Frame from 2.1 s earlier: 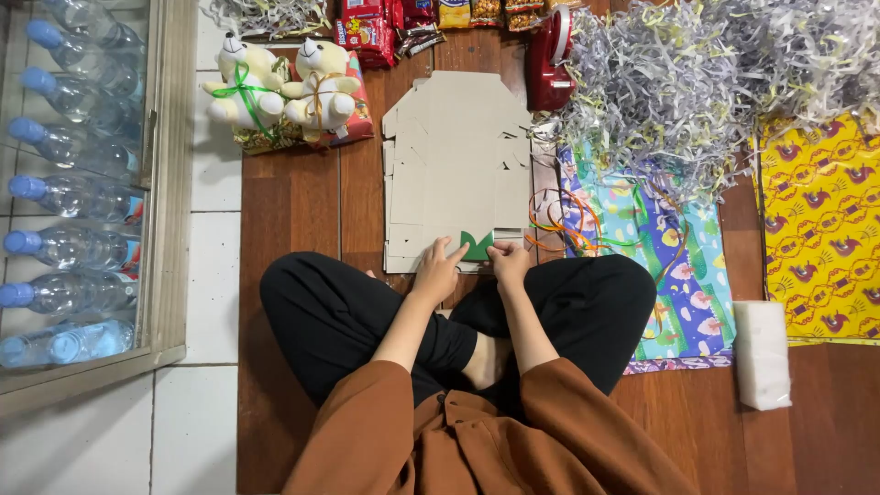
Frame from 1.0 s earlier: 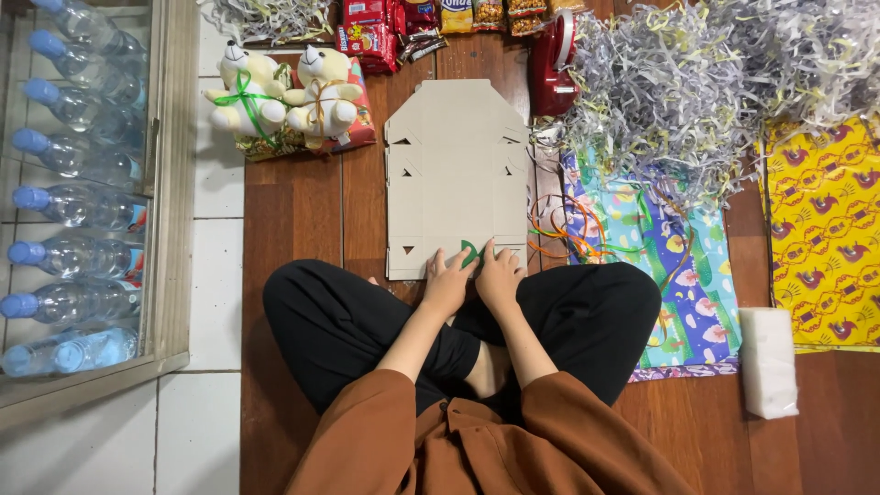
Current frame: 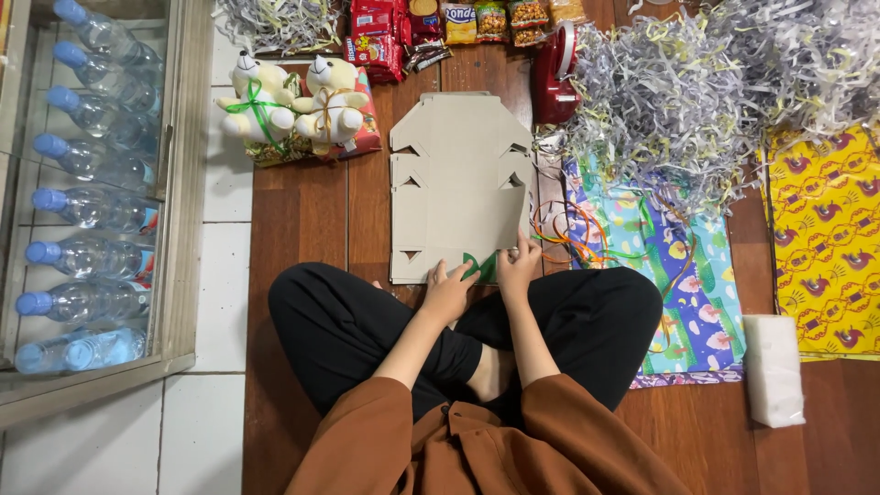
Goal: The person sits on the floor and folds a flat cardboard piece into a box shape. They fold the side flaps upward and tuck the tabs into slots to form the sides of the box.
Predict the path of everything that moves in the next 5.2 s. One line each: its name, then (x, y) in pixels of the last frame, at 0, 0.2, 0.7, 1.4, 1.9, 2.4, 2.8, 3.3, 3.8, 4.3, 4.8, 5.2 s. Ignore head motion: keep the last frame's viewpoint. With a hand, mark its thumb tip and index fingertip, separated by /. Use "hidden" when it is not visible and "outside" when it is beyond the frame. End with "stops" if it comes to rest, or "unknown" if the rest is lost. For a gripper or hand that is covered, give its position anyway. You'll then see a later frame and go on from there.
left hand: (460, 293)/(478, 275) (460, 294)/(475, 276) (459, 297)/(471, 280) (451, 290)/(469, 266) (453, 286)/(470, 264) (450, 289)/(470, 265) (451, 292)/(470, 268) (453, 291)/(469, 273) (452, 270)/(458, 256) (430, 269)/(399, 248) stops
right hand: (506, 253)/(519, 228) (489, 268)/(490, 223) (483, 276)/(471, 233) (495, 255)/(499, 209) (497, 243)/(490, 197) (487, 251)/(489, 216) (479, 267)/(489, 238) (486, 282)/(487, 248) (464, 273)/(478, 246) (465, 267)/(478, 238) unknown

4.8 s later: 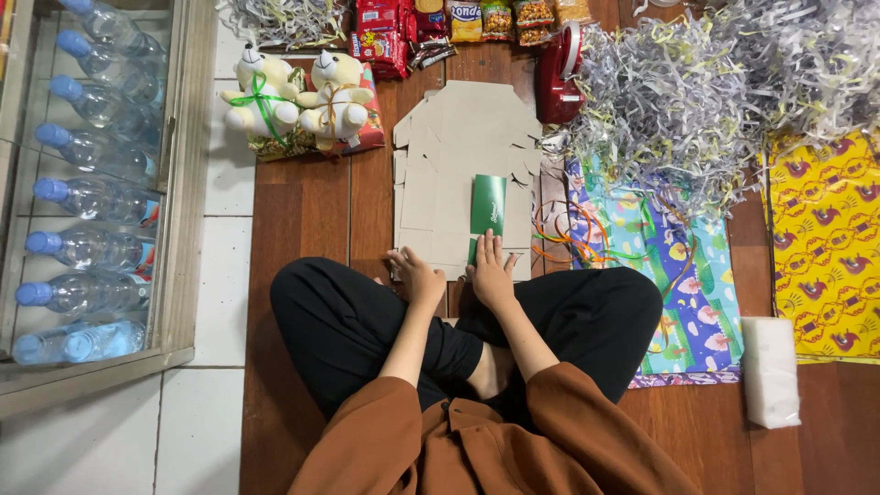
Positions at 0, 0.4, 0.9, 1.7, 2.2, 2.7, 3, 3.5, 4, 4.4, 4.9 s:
left hand: (434, 272)/(403, 250) (430, 269)/(406, 244) (427, 268)/(408, 242) (453, 286)/(453, 245) (451, 283)/(455, 247) (449, 275)/(445, 241) (451, 260)/(448, 242) (429, 258)/(437, 247) (420, 253)/(404, 225) (425, 251)/(414, 223) (430, 236)/(414, 219)

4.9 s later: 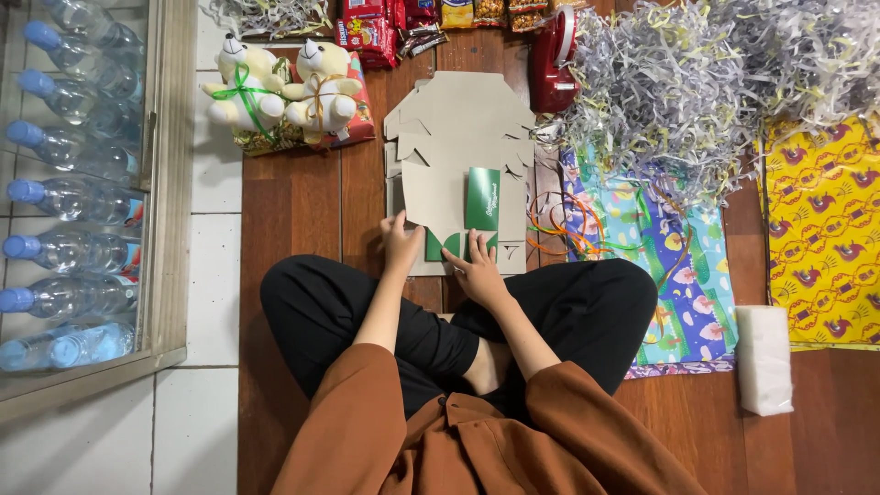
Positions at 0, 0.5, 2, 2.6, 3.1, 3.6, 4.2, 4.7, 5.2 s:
left hand: (421, 231)/(405, 213) (439, 255)/(443, 214) (461, 250)/(448, 218) (473, 252)/(448, 228) (465, 247)/(446, 219) (474, 247)/(444, 216) stops
right hand: (456, 272)/(441, 252) (455, 276)/(442, 257) (440, 215)/(430, 175) (448, 214)/(426, 176) (448, 231)/(433, 206) (499, 258)/(482, 234) (512, 197)/(509, 169) (507, 173)/(524, 147) (465, 165)/(480, 143)

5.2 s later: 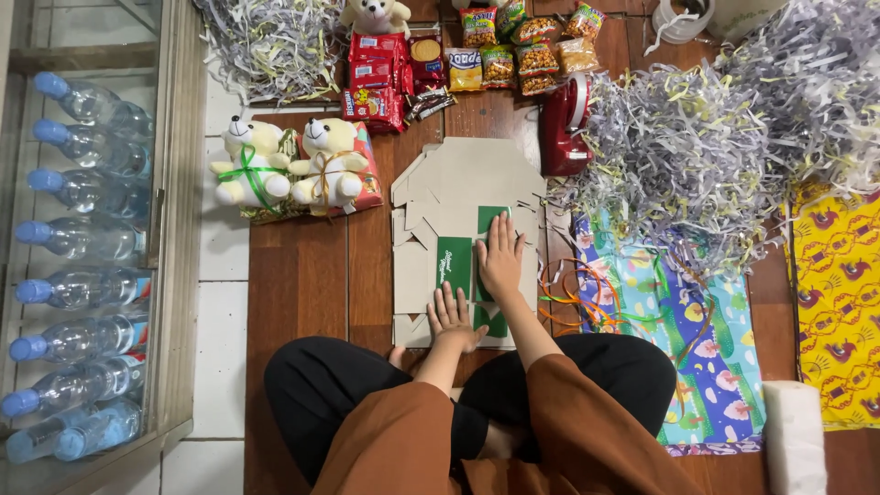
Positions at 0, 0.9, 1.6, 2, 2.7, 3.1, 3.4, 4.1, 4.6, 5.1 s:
green and grey cardboard box blank: (473, 235) (473, 235) (475, 249) (478, 263) (477, 262) (478, 262) (483, 262) (477, 261) stops
left hand: (488, 323)/(459, 290) (490, 323)/(459, 290) (485, 337)/(459, 298) (475, 340)/(454, 305) (445, 294)/(436, 275) (444, 267)/(427, 251) (451, 277)/(447, 242) (465, 265)/(451, 244) (485, 274)/(454, 243) (483, 282)/(476, 244)
right hand: (479, 241)/(494, 218) (476, 243)/(494, 218) (474, 289)/(484, 263) (483, 310)/(486, 286) (464, 325)/(458, 303) (466, 326)/(459, 304) (466, 325)/(460, 305) (467, 320)/(460, 306) (508, 284)/(515, 236) (484, 285)/(499, 242)

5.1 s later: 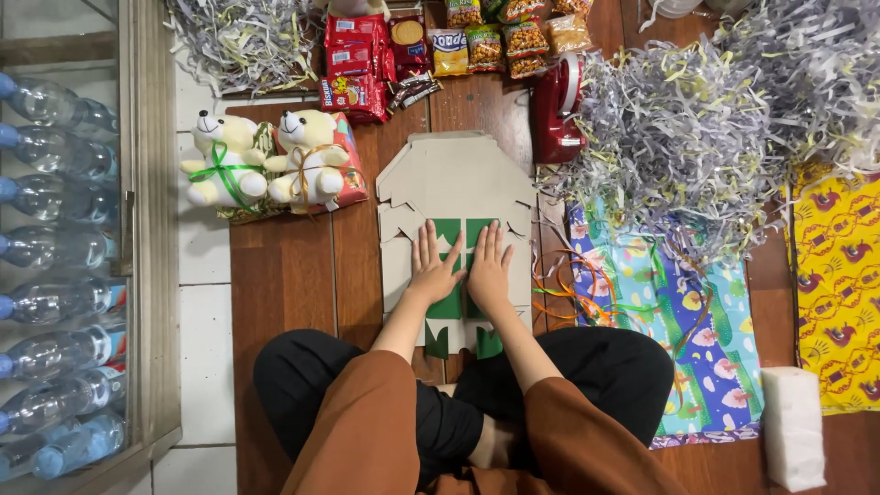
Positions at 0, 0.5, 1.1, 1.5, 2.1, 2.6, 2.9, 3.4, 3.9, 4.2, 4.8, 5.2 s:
left hand: (468, 271)/(461, 232) (468, 268)/(460, 232) (469, 267)/(460, 231) (468, 268)/(460, 231) (468, 266)/(460, 229) (466, 266)/(457, 230) (462, 269)/(455, 228) (427, 230)/(411, 210) (408, 208)/(391, 187) (461, 206)/(429, 177) (477, 208)/(442, 176) (476, 207)/(441, 175)
right hand: (471, 274)/(484, 229) (523, 228)/(539, 195) (496, 239)/(487, 186) (487, 222)/(483, 186) (476, 186)/(487, 162) (461, 216)/(469, 190) (464, 231)/(470, 204) stops

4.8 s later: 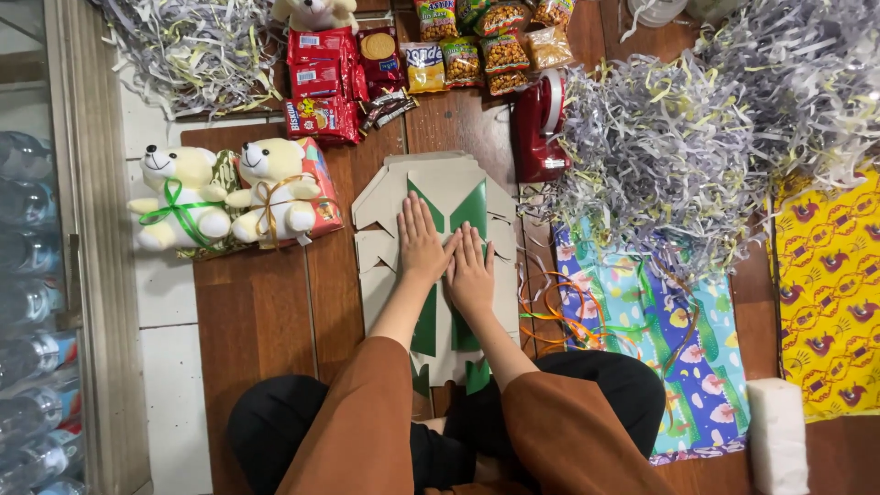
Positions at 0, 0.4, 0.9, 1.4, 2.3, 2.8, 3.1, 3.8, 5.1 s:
green and grey cardboard box blank: (445, 275) (445, 274) (445, 276) (445, 274) (443, 282) (436, 312) (442, 309) (434, 298) (442, 281)
left hand: (461, 234)/(422, 202) (460, 233)/(421, 201) (462, 226)/(428, 202) (395, 239)/(400, 236) (411, 351)/(403, 332) (395, 367)/(395, 339) (426, 388)/(405, 344) (416, 370)/(413, 371) (412, 343)/(404, 334)
right hand: (451, 258)/(456, 230) (452, 257)/(456, 230) (453, 257)/(457, 229) (453, 258)/(458, 229) (481, 346)/(492, 323) (481, 374)/(485, 334) (473, 381)/(490, 326) (487, 362)/(483, 350) (476, 353)/(482, 336)

